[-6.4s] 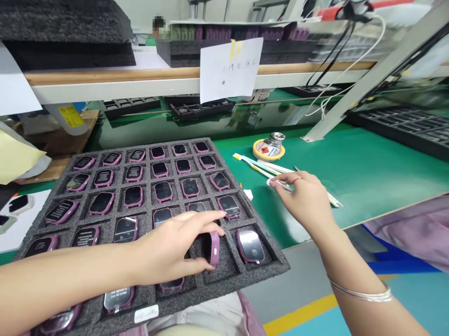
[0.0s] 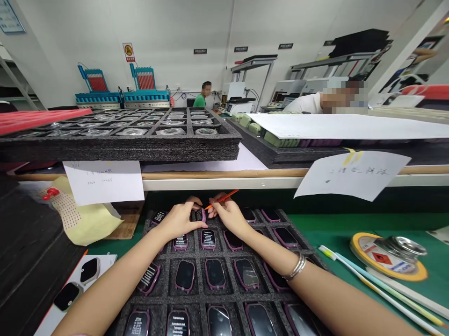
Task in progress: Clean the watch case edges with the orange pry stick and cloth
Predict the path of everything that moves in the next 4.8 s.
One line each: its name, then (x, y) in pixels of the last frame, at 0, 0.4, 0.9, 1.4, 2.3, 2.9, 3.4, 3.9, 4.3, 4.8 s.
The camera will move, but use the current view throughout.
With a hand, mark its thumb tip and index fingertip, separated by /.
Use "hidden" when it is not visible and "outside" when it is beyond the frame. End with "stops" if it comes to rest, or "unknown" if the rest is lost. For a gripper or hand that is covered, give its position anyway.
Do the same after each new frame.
orange pry stick: (222, 199) (220, 199) (225, 198) (198, 196) (194, 199) (194, 200) (182, 215) (180, 220) (180, 218) (186, 210)
purple smartwatch case: hidden hidden (185, 218) (173, 216) (173, 215) (180, 220) stops
left hand: (206, 226)/(203, 206) (206, 226)/(203, 206) (200, 223)/(192, 220) (180, 221)/(181, 211) (181, 224)/(176, 208) (170, 221)/(162, 214) (164, 216)/(162, 211) (162, 220)/(160, 214) (163, 220)/(161, 215) (163, 238)/(156, 227)
right hand: (206, 199)/(204, 200) (204, 202)/(203, 203) (209, 196)/(207, 198) (182, 196)/(181, 196) (179, 201)/(179, 201) (179, 200)/(178, 201) (170, 214)/(173, 216) (172, 222)/(172, 223) (172, 220)/(172, 221) (172, 209)/(174, 213)

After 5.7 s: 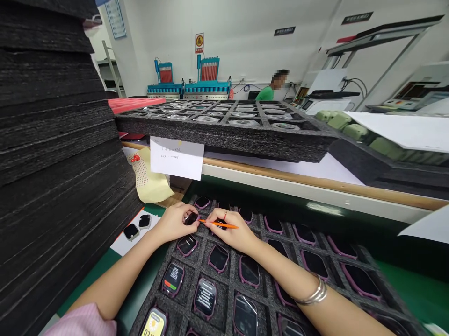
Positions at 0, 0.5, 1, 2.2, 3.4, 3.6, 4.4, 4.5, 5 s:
orange pry stick: (218, 224) (221, 218) (249, 214) (245, 221) (279, 232) (280, 233) (292, 240) (290, 252) (287, 259)
left hand: (195, 223)/(197, 216) (188, 225)/(191, 210) (217, 248)/(222, 245) (223, 235)/(220, 218) (250, 249)/(252, 236) (248, 250)/(251, 223) (252, 289)/(255, 273) (252, 287)/(252, 269) (249, 286)/(249, 257)
right hand: (206, 222)/(211, 228) (206, 216)/(213, 222) (231, 209)/(232, 211) (226, 216)/(232, 223) (257, 220)/(257, 228) (256, 221)/(258, 230) (272, 233)/(270, 238) (272, 242)/(268, 247) (268, 252)/(267, 261)

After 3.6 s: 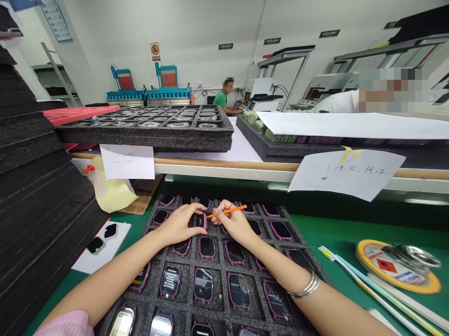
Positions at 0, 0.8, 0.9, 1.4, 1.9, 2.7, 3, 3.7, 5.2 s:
orange pry stick: (227, 212) (229, 214) (229, 223) (227, 229) (226, 227) (203, 221) (197, 225) (198, 228) (177, 244)
purple smartwatch case: (207, 246) (199, 249) (198, 249) (200, 246) (200, 249) stops
purple smartwatch case: (182, 247) hidden hidden hidden (183, 245) (171, 251) (174, 246) (178, 245) (178, 245)
left hand: (207, 233)/(207, 210) (207, 262)/(210, 249) (207, 261)/(208, 246) (207, 261)/(205, 237) (202, 258)/(191, 245) (179, 259)/(180, 249) (179, 261)/(178, 236) (165, 243)/(164, 230) (156, 242)/(159, 229)
right hand: (210, 207)/(213, 214) (213, 212)/(218, 217) (213, 219)/(217, 225) (213, 227)/(218, 236) (210, 227)/(217, 234) (187, 222)/(193, 227) (183, 225)/(190, 230) (184, 230)/(191, 234) (164, 243)/(166, 246)

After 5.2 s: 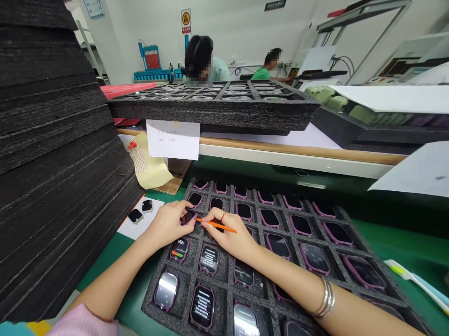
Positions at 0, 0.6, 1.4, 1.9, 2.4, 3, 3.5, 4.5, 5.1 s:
orange pry stick: (217, 225) (227, 229) (210, 258) (213, 254) (257, 246) (248, 258) (307, 227) (293, 262) (292, 263)
left hand: (192, 220)/(194, 209) (187, 248)/(185, 236) (177, 251)/(185, 241) (184, 251)/(187, 239) (218, 282)/(219, 262) (214, 281)/(208, 247) (248, 295)/(248, 266) (250, 294)/(245, 256) (250, 297)/(250, 256)
right hand: (204, 222)/(205, 225) (210, 227)/(209, 227) (199, 256)/(193, 258) (202, 252)/(200, 257) (237, 241)/(239, 245) (231, 254)/(231, 260) (274, 223)/(272, 225) (269, 256)/(270, 267) (267, 257)/(269, 266)

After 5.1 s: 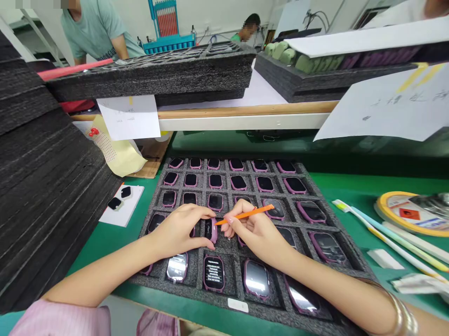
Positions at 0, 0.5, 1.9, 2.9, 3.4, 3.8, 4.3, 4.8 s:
orange pry stick: (245, 215) (245, 213) (266, 226) (207, 255) (209, 248) (173, 249) (172, 251) (170, 245)
purple smartwatch case: (177, 267) (177, 267) (182, 269) (174, 266) (172, 275) stops
left hand: (216, 250)/(215, 218) (222, 250)/(218, 232) (206, 294)/(201, 265) (177, 288)/(177, 272) (160, 279)/(155, 264) (147, 280)/(148, 264) (148, 283)/(139, 251) (150, 278)/(141, 253)
right hand: (223, 214)/(229, 222) (223, 215)/(232, 219) (241, 226)/(246, 236) (188, 254)/(189, 263) (186, 248)/(191, 258) (156, 252)/(159, 256) (154, 255)/(153, 260) (154, 249)/(156, 255)

